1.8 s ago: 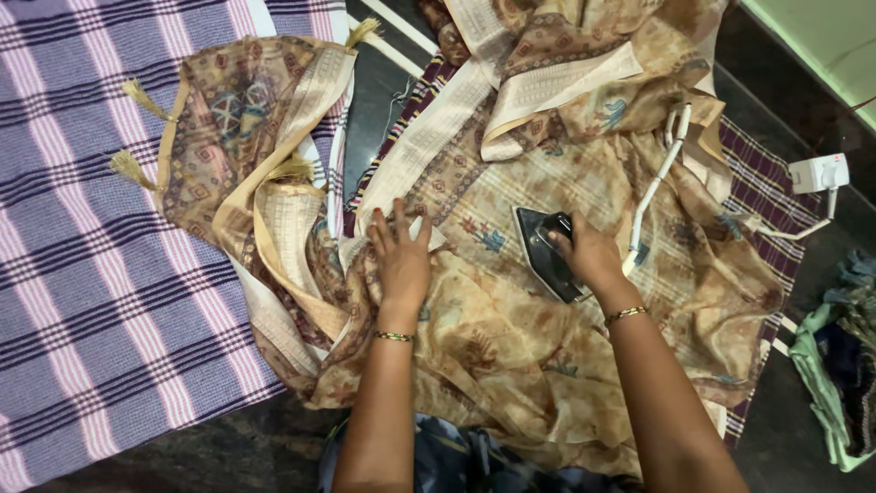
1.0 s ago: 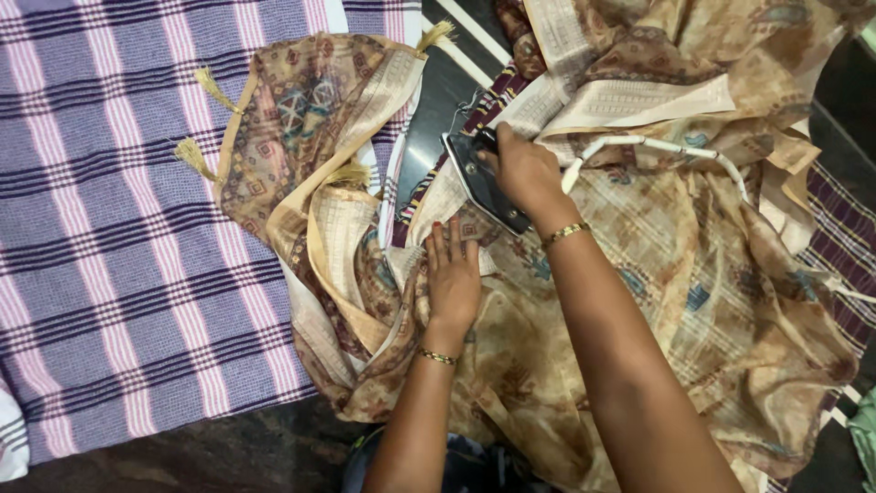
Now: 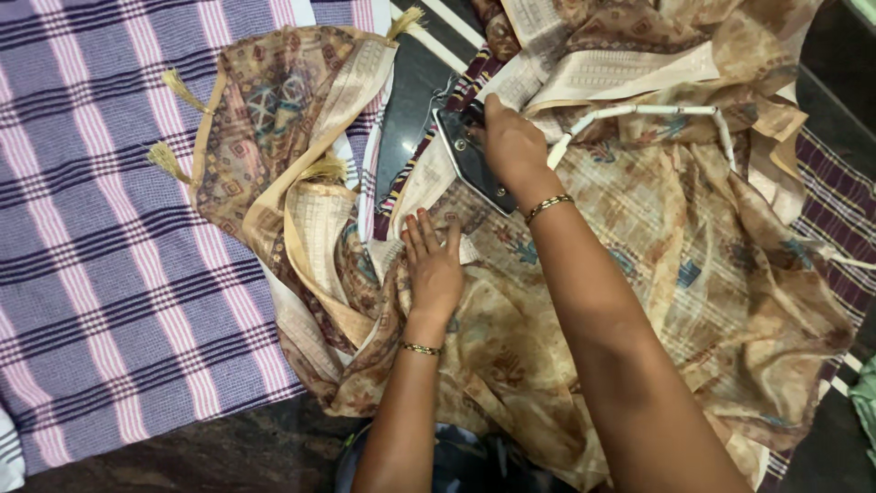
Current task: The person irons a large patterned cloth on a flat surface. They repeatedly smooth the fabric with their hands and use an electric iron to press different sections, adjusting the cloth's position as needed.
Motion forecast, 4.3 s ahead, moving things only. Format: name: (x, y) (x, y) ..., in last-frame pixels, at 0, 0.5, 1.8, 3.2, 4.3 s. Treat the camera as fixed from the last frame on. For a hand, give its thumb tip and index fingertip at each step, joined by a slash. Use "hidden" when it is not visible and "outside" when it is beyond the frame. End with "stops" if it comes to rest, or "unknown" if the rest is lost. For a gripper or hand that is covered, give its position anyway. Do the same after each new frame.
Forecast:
black electric iron: (474, 153) (543, 227) (646, 319) (730, 381) (730, 384)
beige patterned saree with tassels: (534, 260) (501, 263) (559, 283) (605, 279) (539, 264)
left hand: (447, 251)/(453, 221) (448, 257)/(464, 218) (573, 363)/(575, 333) (653, 381)/(665, 355) (601, 444)/(607, 428)
right hand: (472, 132)/(493, 114) (554, 211)/(576, 198) (710, 324)/(706, 308) (794, 392)/(824, 391) (645, 352)/(640, 342)

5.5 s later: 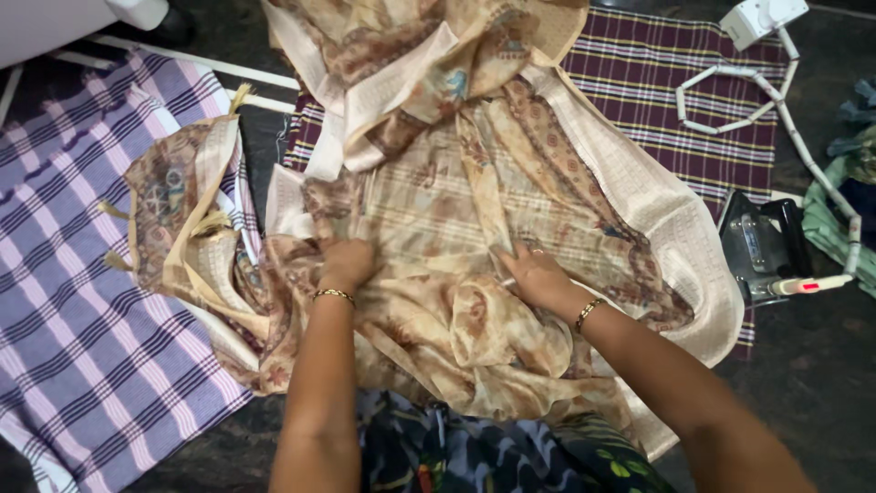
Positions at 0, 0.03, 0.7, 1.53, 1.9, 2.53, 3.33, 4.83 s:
beige patterned saree with tassels: (424, 226) (423, 227) (422, 233) (394, 223) (387, 227) (406, 207) (431, 194) (416, 222)
left hand: (376, 257)/(368, 250) (368, 258)/(360, 253) (379, 235)/(373, 228) (276, 246)/(272, 237) (207, 251)/(187, 239) (385, 163)/(382, 145) (289, 83)/(277, 65) (479, 320)/(487, 315)
right hand: (511, 285)/(494, 251) (511, 286)/(494, 253) (520, 241)/(516, 226) (384, 147)/(373, 148) unknown

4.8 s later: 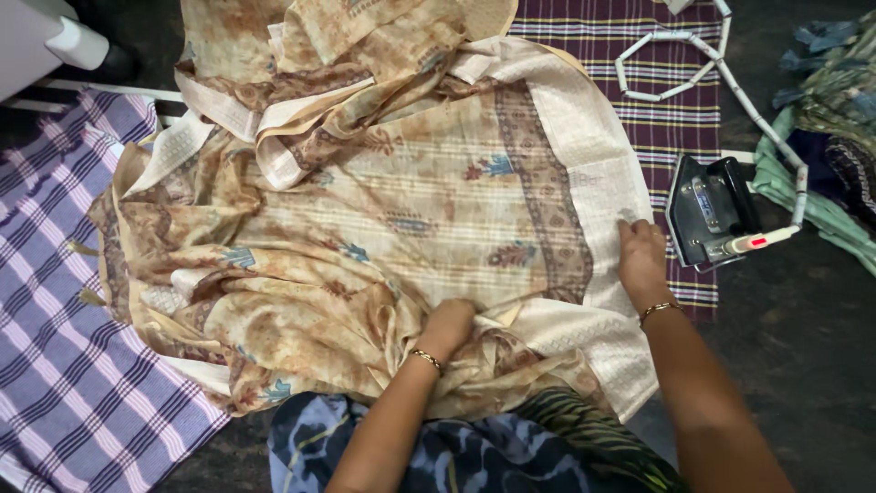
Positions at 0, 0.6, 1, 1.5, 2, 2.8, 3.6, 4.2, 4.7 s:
black electric iron: (712, 210) (712, 210) (712, 210) (712, 210) (712, 210) (694, 178) (647, 178) (616, 219) (652, 165)
beige patterned saree with tassels: (390, 233) (405, 221) (397, 224) (397, 217) (403, 204) (392, 199) (379, 200) (376, 203) (387, 203)
left hand: (467, 319)/(475, 314) (503, 273)/(487, 259) (487, 297)/(497, 243) (517, 283)/(516, 254) (539, 280)/(540, 272) (510, 249)/(516, 221) (484, 249)/(491, 236) (493, 256)/(488, 237) (508, 262)/(490, 244)
right hand: (629, 245)/(619, 221) (504, 230)/(503, 195) (567, 192)/(587, 162) (610, 158)/(611, 141) (634, 128)/(634, 114) (699, 154)/(728, 140) (639, 159)/(666, 151) (611, 198)/(629, 186) (656, 135)/(678, 133)

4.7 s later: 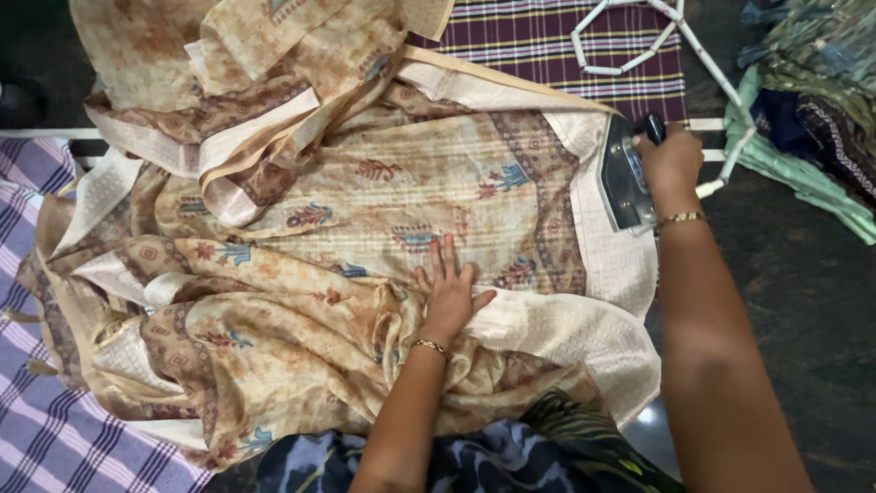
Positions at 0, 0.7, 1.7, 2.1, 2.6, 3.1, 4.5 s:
black electric iron: (631, 170) (604, 127) (569, 168) (633, 141) (652, 156) (623, 208) (589, 123)
left hand: (495, 294)/(473, 275) (498, 294)/(471, 276) (487, 308)/(435, 273) (490, 314)/(437, 275) (488, 311)/(440, 276) (488, 312)/(438, 278) (491, 324)/(447, 288)
right hand: (634, 141)/(657, 138) (608, 84)/(632, 89) (569, 142)/(588, 136) (644, 106)/(670, 104) (665, 125)/(693, 123) (618, 194)/(626, 173) (586, 87)/(607, 70)

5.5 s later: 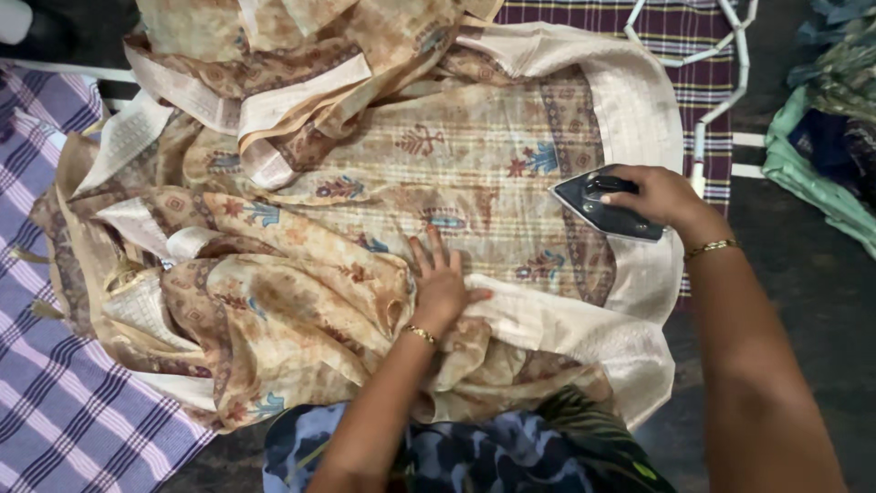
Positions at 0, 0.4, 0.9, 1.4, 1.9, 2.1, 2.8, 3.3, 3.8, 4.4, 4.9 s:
black electric iron: (608, 201) (541, 190) (461, 183) (376, 180) (347, 147) (362, 157) (476, 222) (595, 160) (715, 167) (551, 197) (381, 200)
beige patterned saree with tassels: (376, 226) (368, 221) (363, 228) (337, 226) (335, 231) (332, 236) (335, 237) (335, 230) (343, 217) (344, 220) (327, 235)
left hand: (489, 298)/(456, 253) (413, 297)/(395, 262) (398, 281)/(401, 281) (381, 264)/(360, 264) (361, 282)/(311, 236) (352, 283)/(293, 233) (367, 257)/(300, 235) (373, 259)/(300, 230) (394, 268)/(381, 219) (402, 278)/(370, 225) (375, 284)/(303, 238)
right hand: (605, 204)/(604, 181) (541, 202)/(533, 176) (463, 202)/(456, 177) (372, 205)/(370, 179) (333, 139)/(335, 111) (352, 154)/(363, 129) (474, 234)/(488, 213) (605, 123)/(636, 121) (753, 131)/(797, 134) (549, 192)/(567, 170) (391, 223)/(384, 202)

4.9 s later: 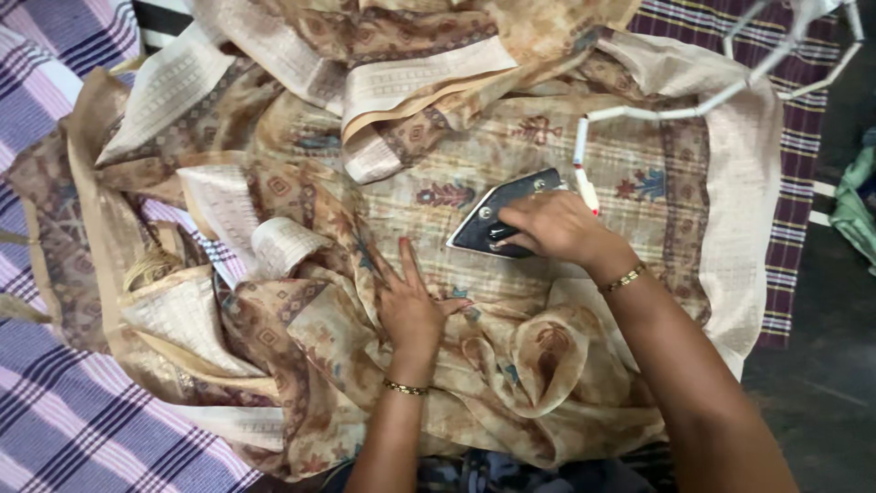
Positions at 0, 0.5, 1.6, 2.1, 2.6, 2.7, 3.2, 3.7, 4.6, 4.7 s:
black electric iron: (506, 216) (448, 159) (430, 221) (346, 154) (353, 197) (354, 217) (336, 194) (338, 154) (413, 226) (386, 224)
beige patterned saree with tassels: (424, 240) (427, 240) (450, 256) (433, 253) (413, 251) (418, 258) (418, 251) (416, 257) (390, 264) (394, 271)
left hand: (471, 305)/(395, 237) (426, 303)/(336, 249) (366, 287)/(307, 280) (301, 291)/(271, 276) (293, 296)/(277, 252) (286, 298)/(262, 265) (290, 293)/(253, 272) (297, 284)/(252, 280) (290, 302)/(267, 254) (287, 300)/(256, 256)
right hand: (512, 244)/(511, 220) (437, 148)/(450, 119) (426, 222)/(440, 199) (332, 136)/(347, 108) (340, 189)/(347, 154) (343, 212)/(349, 179) (336, 168)/(344, 153) (331, 125)/(344, 96) (406, 216)/(422, 189) (376, 212)/(394, 186)

